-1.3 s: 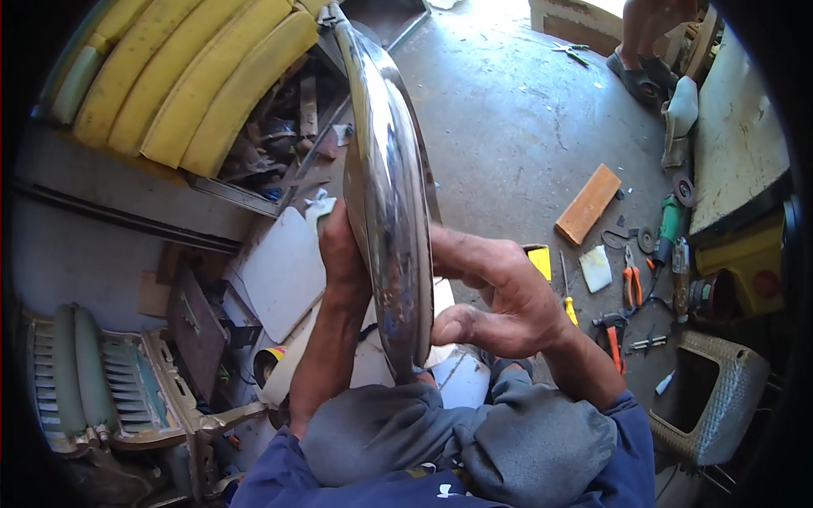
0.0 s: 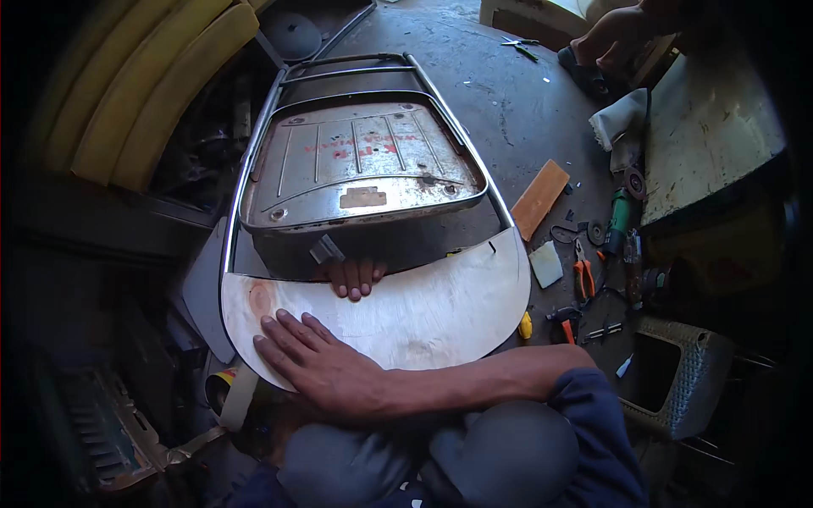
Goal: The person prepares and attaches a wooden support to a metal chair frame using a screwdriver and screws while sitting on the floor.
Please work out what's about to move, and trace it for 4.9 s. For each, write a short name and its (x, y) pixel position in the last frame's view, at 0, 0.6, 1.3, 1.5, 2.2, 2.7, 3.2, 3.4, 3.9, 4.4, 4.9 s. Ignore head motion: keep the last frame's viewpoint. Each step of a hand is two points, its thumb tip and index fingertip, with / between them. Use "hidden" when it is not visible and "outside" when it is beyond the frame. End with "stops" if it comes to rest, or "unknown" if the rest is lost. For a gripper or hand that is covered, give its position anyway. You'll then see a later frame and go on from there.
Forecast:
metal folding chair: (362, 171) (335, 199) (336, 199) (336, 199) (341, 199) (343, 193) (356, 158) (362, 90) (444, 63) (445, 17) (334, 61)
curved plywood backrest panel: (387, 317) (384, 326) (381, 324) (383, 323) (376, 323) (371, 318) (389, 299) (396, 222) (688, 196) hidden hidden
left hand: (294, 279)/(334, 287) (295, 333)/(328, 332) (306, 334)/(337, 331) (310, 333)/(341, 330) (330, 321)/(357, 317) (348, 305)/(372, 301) (364, 275)/(388, 268) (342, 252)/(364, 242) (347, 108)/(350, 25) outside (219, 100)/(222, 99)
right hand: (289, 388)/(260, 335) (326, 381)/(291, 350) (322, 374)/(292, 344) (328, 379)/(297, 346) (334, 384)/(296, 358) (340, 378)/(304, 349) (382, 363)/(353, 331) (450, 292)/(434, 256) (715, 400)/(778, 272) unknown

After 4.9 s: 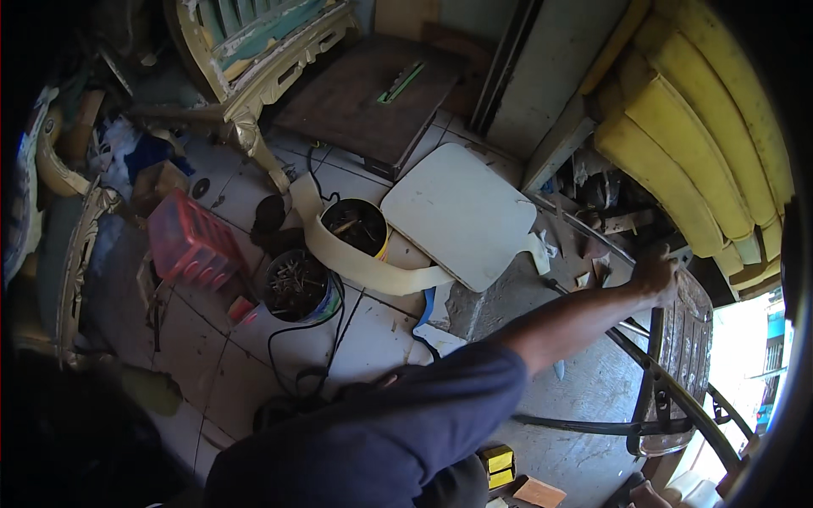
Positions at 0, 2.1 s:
left hand: (672, 275)/(668, 268) (675, 304)/(678, 283)
right hand: (631, 441)/(643, 435) outside

